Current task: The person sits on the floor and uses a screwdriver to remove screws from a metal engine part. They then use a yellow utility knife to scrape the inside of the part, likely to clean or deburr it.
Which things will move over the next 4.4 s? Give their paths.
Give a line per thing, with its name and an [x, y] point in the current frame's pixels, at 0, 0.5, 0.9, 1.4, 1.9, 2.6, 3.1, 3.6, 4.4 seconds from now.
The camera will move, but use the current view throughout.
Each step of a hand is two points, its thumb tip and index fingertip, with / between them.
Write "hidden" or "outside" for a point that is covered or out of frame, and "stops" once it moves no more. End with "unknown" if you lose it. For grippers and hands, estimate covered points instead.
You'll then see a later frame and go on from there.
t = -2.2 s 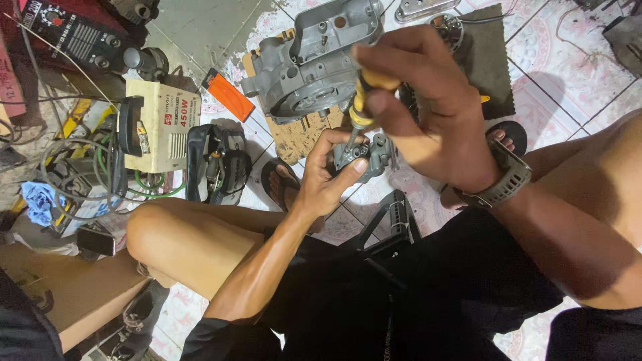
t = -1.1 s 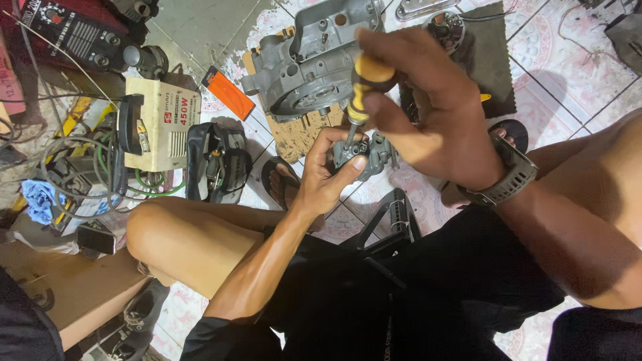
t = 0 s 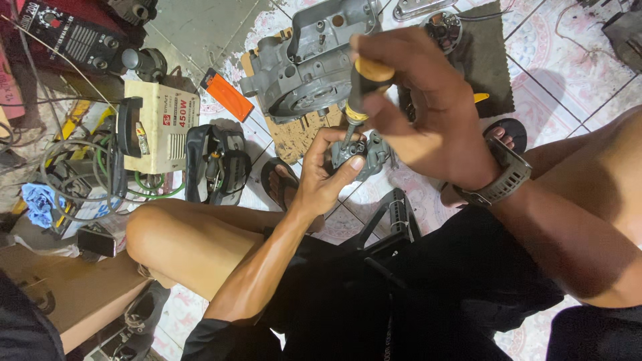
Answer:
yellow and black screwdriver: [364, 92] [363, 89] [360, 87] [358, 86] [378, 56] [352, 100] stops
small gray metal carburetor: [361, 155] [360, 156] [359, 156] [357, 156] [352, 152] [343, 151] stops
right hand: [366, 96]/[360, 46] [373, 89]/[366, 34] [367, 97]/[358, 40] [343, 120]/[355, 40] [380, 82]/[359, 51] [347, 150]/[356, 141] [356, 147]/[348, 134] [356, 150]/[353, 138] [350, 147]/[354, 140]

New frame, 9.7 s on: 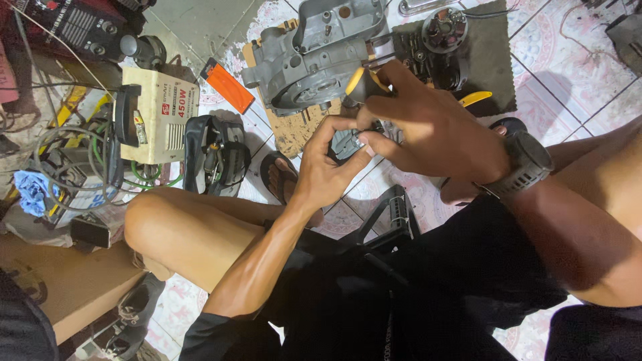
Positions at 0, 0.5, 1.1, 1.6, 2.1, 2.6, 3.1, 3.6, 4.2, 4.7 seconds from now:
yellow and black screwdriver: [364, 86] [364, 87] [381, 70] [433, 60] [440, 81] [433, 75] [450, 59] outside [462, 63] [460, 67]
small gray metal carburetor: [348, 143] [349, 143] [353, 142] [372, 138] [388, 120] [390, 110] [390, 120] [394, 135] [382, 143] [378, 140]
left hand: [366, 147]/[356, 129] [367, 149]/[356, 129] [369, 145]/[360, 127] [386, 138]/[376, 122] [396, 123]/[386, 104] [395, 117]/[385, 100] [396, 123]/[386, 109] [399, 150]/[389, 124] [384, 158]/[377, 131] [383, 153]/[375, 126]
right hand: [364, 138]/[367, 128] [361, 136]/[369, 126] [378, 124]/[374, 112] [422, 82]/[429, 74] [433, 98]/[434, 96] [424, 91]/[423, 89] [447, 57]/[437, 66] [438, 41]/outside [411, 109]/[496, 28] [407, 106]/[499, 37]

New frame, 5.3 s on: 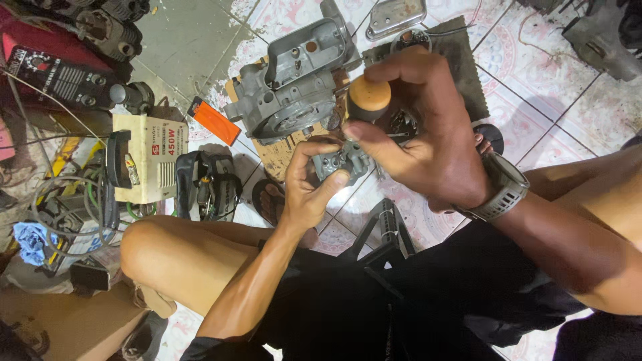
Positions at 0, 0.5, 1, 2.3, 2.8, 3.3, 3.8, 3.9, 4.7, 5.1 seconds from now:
yellow and black screwdriver: [366, 104] [328, 102] [334, 101] [334, 137] [326, 157] [307, 157] [320, 160] [317, 156] [316, 162] [319, 156]
small gray metal carburetor: [340, 163] [326, 162] [327, 163] [314, 166] [306, 170] stops
left hand: [342, 173]/[333, 150] [326, 173]/[319, 150] [327, 172]/[319, 150] [329, 174]/[314, 154] [326, 178]/[307, 158] [321, 180]/[304, 160] stops
right hand: [351, 127]/[378, 75] [332, 105]/[321, 61] [320, 108]/[316, 63] [345, 153]/[330, 103] [344, 164]/[334, 122] [337, 165]/[319, 125] [330, 179]/[323, 137] [339, 167]/[324, 123] [332, 181]/[320, 135] [336, 166]/[323, 124]

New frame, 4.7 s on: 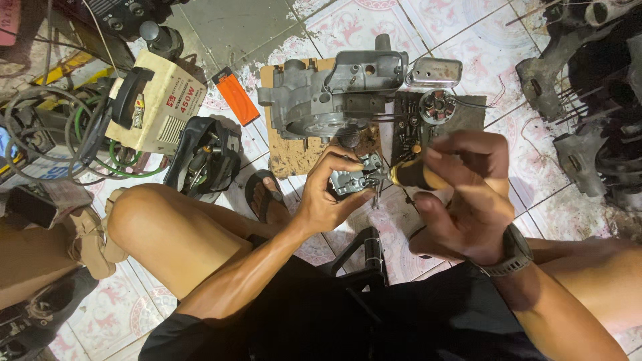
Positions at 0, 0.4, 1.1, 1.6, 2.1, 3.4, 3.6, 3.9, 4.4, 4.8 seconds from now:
yellow and black screwdriver: [414, 174] [416, 171] [419, 162] [431, 151] [409, 142] stops
left hand: [370, 194]/[358, 169] [371, 193]/[359, 171] [367, 189]/[357, 167] [371, 192]/[364, 170] [369, 189]/[363, 169] [375, 187]/[371, 168] stops
right hand: [424, 196]/[430, 153] [427, 185]/[436, 145] [425, 173]/[439, 133] [436, 165]/[449, 136] [382, 185]/[372, 163] [381, 181]/[379, 160] [381, 180]/[382, 170] stops

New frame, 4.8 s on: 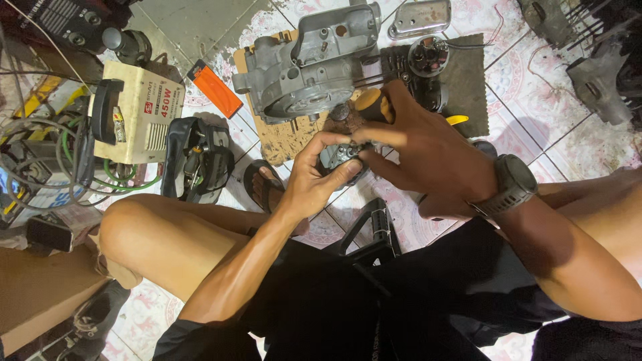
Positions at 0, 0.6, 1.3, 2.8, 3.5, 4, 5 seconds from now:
yellow and black screwdriver: [372, 105] [372, 108] [376, 108] [375, 109] [375, 109] [378, 107] [403, 83]
right hand: [359, 155]/[352, 140] [359, 155]/[367, 147] [362, 160]/[365, 145] [367, 157]/[361, 142] [368, 155]/[362, 140] [366, 159]/[360, 143] [388, 133]/[386, 122]

